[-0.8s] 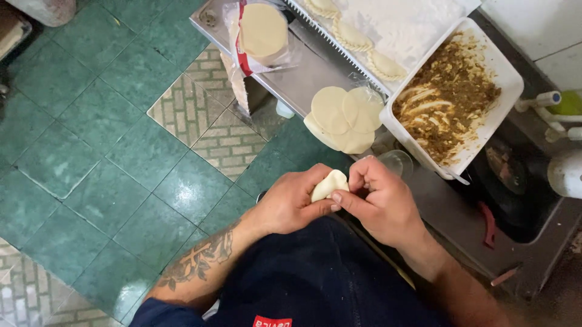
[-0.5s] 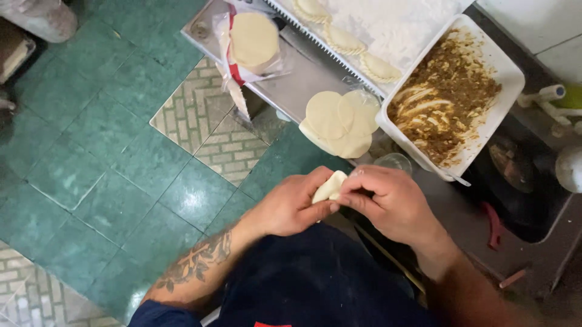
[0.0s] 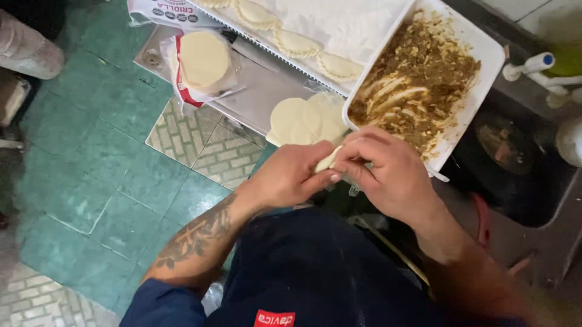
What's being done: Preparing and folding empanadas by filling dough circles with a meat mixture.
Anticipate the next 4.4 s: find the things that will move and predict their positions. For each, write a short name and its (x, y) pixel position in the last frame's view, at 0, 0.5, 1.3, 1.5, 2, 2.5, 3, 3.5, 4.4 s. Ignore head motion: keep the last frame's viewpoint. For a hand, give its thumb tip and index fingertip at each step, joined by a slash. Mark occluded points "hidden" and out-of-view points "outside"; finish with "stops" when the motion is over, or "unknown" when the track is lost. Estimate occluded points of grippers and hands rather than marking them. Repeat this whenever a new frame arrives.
folded empanada: (328, 161) (328, 103) (234, 32) (249, 21) (250, 12) stops
round dough disc: (326, 114) (326, 114) (326, 114) (326, 114) (326, 114) (336, 125) (341, 119) (347, 122) (359, 104)
left hand: (338, 179)/(334, 166) (337, 121)/(342, 109) (241, 34)/(245, 30) (249, 19)/(254, 20) (321, 137)/(323, 124) (325, 120)/(320, 127) (330, 120)/(324, 128) (341, 133)/(337, 141) (305, 136)/(309, 108)
right hand: (336, 169)/(340, 161) (347, 125)/(354, 117) (309, 177)/(311, 175) (321, 172)/(336, 169) (342, 157)/(356, 159) (352, 145)/(358, 150) (338, 142)/(348, 145) (344, 146)/(348, 142) (374, 154)/(376, 151)

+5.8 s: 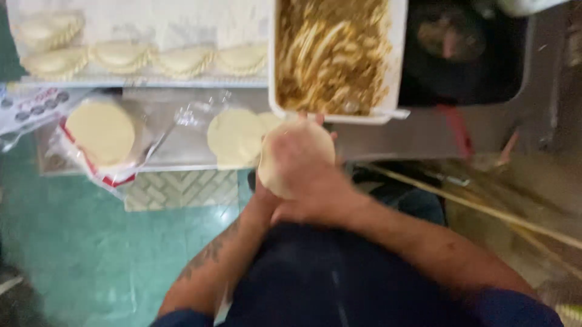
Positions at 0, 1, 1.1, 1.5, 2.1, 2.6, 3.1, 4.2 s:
round dough disc: (296, 158) (266, 134) (264, 131) (264, 134) (271, 128) (275, 128) (278, 124) (254, 121)
metal spoon: (380, 112) (378, 3) (365, 2) outside (354, 9) (393, 20) (342, 106) (351, 115)
left hand: (244, 150)/(281, 123) (233, 128)/(265, 104) (233, 126)/(266, 103) (230, 122)/(268, 100) (234, 114)/(274, 94) (240, 114)/(279, 95) (241, 112)/(278, 88) (226, 111)/(248, 88)
right hand: (273, 218)/(272, 148) (376, 8)/(375, 17) outside/(359, 5) outside/(321, 18) (368, 46)/(365, 43) (405, 30)/(412, 32) (350, 104)/(341, 103) (364, 120)/(357, 119)

